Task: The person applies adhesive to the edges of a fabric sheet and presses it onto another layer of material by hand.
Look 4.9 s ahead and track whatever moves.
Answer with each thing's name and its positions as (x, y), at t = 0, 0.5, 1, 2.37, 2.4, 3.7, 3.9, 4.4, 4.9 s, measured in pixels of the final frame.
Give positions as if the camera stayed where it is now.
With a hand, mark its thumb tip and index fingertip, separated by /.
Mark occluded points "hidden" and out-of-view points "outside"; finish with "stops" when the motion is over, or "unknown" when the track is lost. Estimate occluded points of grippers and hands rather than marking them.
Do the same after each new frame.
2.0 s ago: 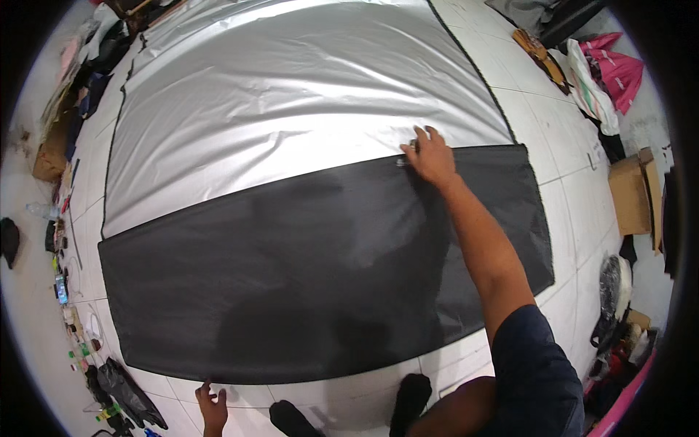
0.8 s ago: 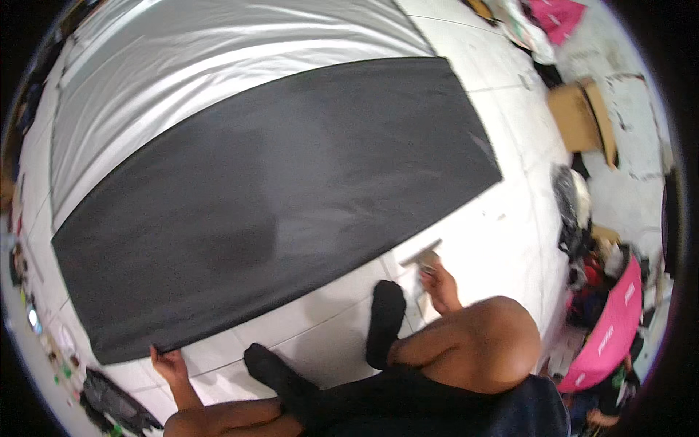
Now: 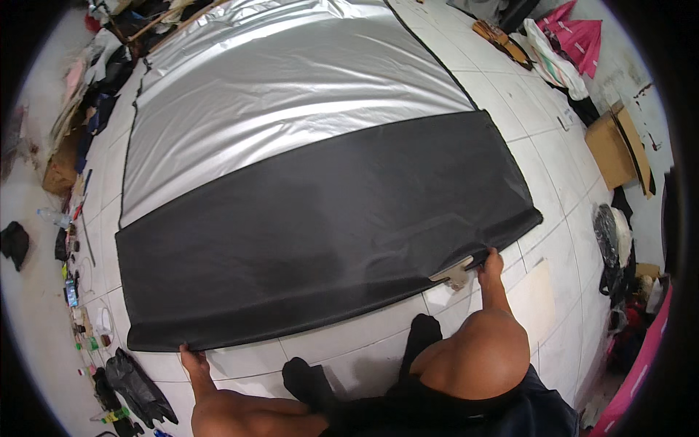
black and silver fabric sheet: (311, 180) (318, 242) (308, 185) (314, 154) (288, 166) (347, 168) (347, 168) (347, 168) (330, 172)
large metal bulldog clip: (453, 272) (531, 254) (393, 113) (393, 113) (393, 113) (393, 113) (393, 113) (393, 113) (382, 124)
left hand: (183, 340)/(185, 334) (141, 369)/(132, 362) (236, 312)/(216, 296) (199, 317)/(196, 324) (194, 318)/(199, 327) (240, 331)/(216, 324) (243, 334)/(217, 322) (237, 337)/(208, 322) (240, 339)/(215, 325)
right hand: (489, 245)/(487, 246) (556, 213)/(567, 204) (418, 240)/(422, 222) (453, 238)/(456, 243) (458, 240)/(459, 249) (415, 256)/(420, 231) (474, 227)/(490, 216) (457, 141)/(464, 138) (376, 105)/(383, 104)

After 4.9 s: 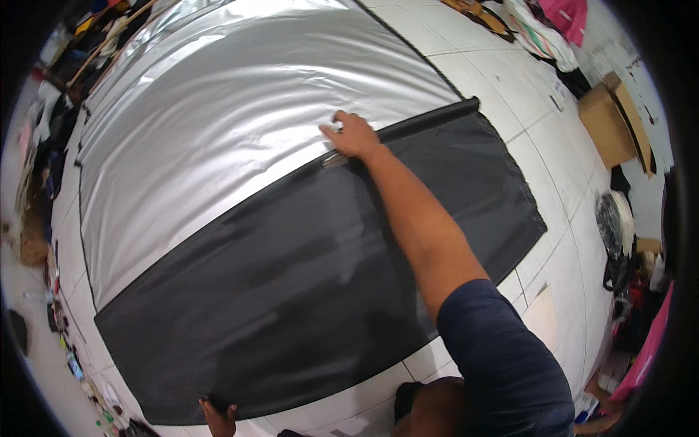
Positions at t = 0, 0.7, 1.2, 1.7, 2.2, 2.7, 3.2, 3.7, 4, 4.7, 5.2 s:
black and silver fabric sheet: (289, 208) (291, 203) (274, 215) (243, 245) (217, 274) (233, 366) (224, 243) (204, 217) (198, 212) (223, 193) (208, 218)
large metal bulldog clip: (335, 156) (460, 335) (446, 342) (446, 323) (472, 312) (539, 313) (270, 138) stops
left hand: (232, 407)/(206, 396) (195, 406)/(204, 407) (191, 409)/(194, 401) (195, 414)/(198, 405) (201, 425)/(198, 422) outside (232, 382)/(204, 365) (218, 353)/(195, 339) (214, 345)/(194, 331) (168, 365)/(173, 370) (180, 371)/(182, 369)
right hand: (326, 127)/(336, 122) (464, 316)/(472, 314) (461, 328)/(450, 335) (469, 285)/(456, 287) (507, 259)/(503, 256) (566, 234)/(556, 232) (391, 310)/(396, 280) (371, 263)/(370, 232) (363, 256)/(363, 227) (425, 242)/(435, 251) (458, 227)/(451, 227)

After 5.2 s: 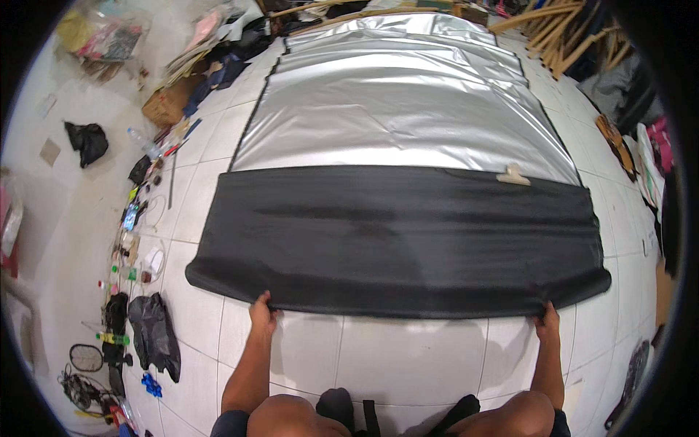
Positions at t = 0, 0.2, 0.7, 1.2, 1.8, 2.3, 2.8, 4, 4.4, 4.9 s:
black and silver fabric sheet: (404, 191) (396, 220) (372, 233) (344, 235) (366, 214) (379, 208) (440, 216) (506, 245) (513, 245) (513, 247)
left hand: (267, 291)/(269, 290) (268, 337)/(267, 332) (248, 342)/(250, 350) (188, 322)/(189, 328) (186, 309)/(185, 320) (245, 325)/(252, 326) (225, 321)/(234, 318) (391, 203)/(392, 196) (397, 206)/(394, 196) (408, 212)/(400, 200)
right hand: (548, 300)/(542, 300) (551, 339)/(544, 337) (495, 251)/(492, 230) (451, 216)/(452, 209) (441, 236)/(440, 223) (550, 345)/(537, 350) (543, 336)/(542, 334) (594, 330)/(593, 337) (595, 336)/(586, 352) (594, 343)/(587, 357)

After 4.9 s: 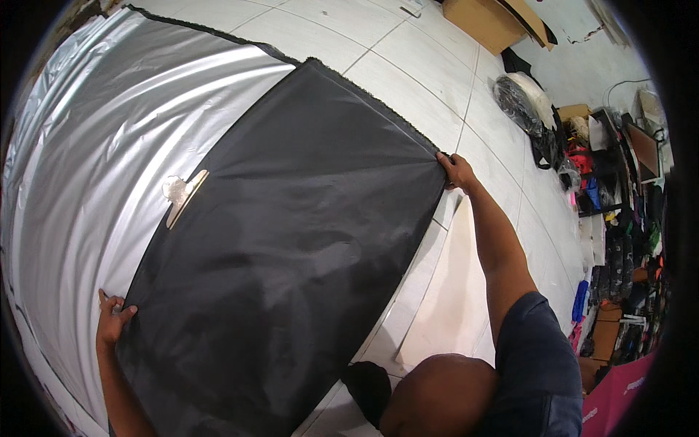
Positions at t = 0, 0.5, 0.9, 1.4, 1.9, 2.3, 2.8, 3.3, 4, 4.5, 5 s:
black and silver fabric sheet: (213, 219) (178, 252) (158, 307) (152, 333) (141, 396) (142, 398) (145, 394) (159, 354) (172, 301) (157, 329) (151, 394)
left hand: (133, 310)/(122, 306) (206, 424)/(201, 419) outside outside outside outside outside outside outside outside outside
right hand: (437, 152)/(444, 164) (416, 186)/(429, 181) (395, 221)/(386, 218) (402, 191)/(403, 187) (157, 309)/(138, 295) (140, 289)/(136, 281) (145, 315)/(134, 309) (404, 244)/(413, 233) (397, 250)/(390, 249) (406, 206)/(401, 209) (187, 304)/(167, 293)

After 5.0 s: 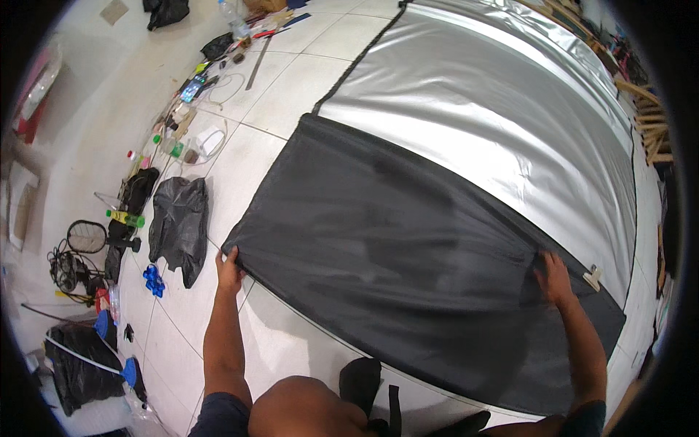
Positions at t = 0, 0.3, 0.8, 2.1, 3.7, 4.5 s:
black and silver fabric sheet: (453, 208) (443, 197) (447, 206) (342, 193) (554, 264) (574, 288)
left hand: (233, 246)/(234, 246) (231, 233)/(233, 242) (234, 251)/(229, 258) (248, 263)/(238, 267) (352, 229)/(339, 227) (493, 198)/(492, 187)
right hand: (539, 273)/(543, 254) (523, 227)/(528, 219) (512, 228)/(527, 219) (329, 112)/(325, 109) (524, 404)/(521, 402) (568, 411)/(557, 417)

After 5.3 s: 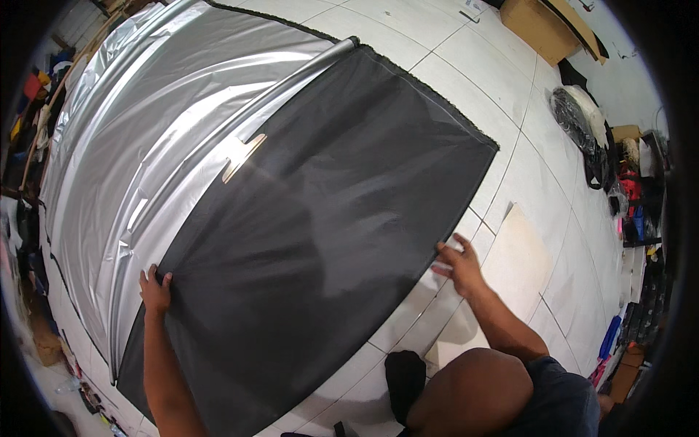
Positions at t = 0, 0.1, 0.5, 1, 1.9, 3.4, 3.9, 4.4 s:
black and silver fabric sheet: (235, 208) (225, 215) (207, 240) (179, 291) (209, 257) (228, 230) stops
large metal bulldog clip: (241, 155) (241, 155) (241, 155) (241, 155) (241, 155) (227, 174) (363, 278) (420, 307)
left hand: (169, 276)/(151, 264) (170, 277)/(152, 263) (234, 433)/outside outside/(228, 430) outside (230, 404)/(200, 394) (220, 426)/(207, 431) outside
right hand: (441, 242)/(454, 237) (424, 254)/(437, 247) (435, 236)/(427, 230) (446, 200)/(437, 197) (424, 250)/(444, 262) (211, 153)/(228, 148) (357, 260)/(380, 250) (441, 307)/(436, 312)

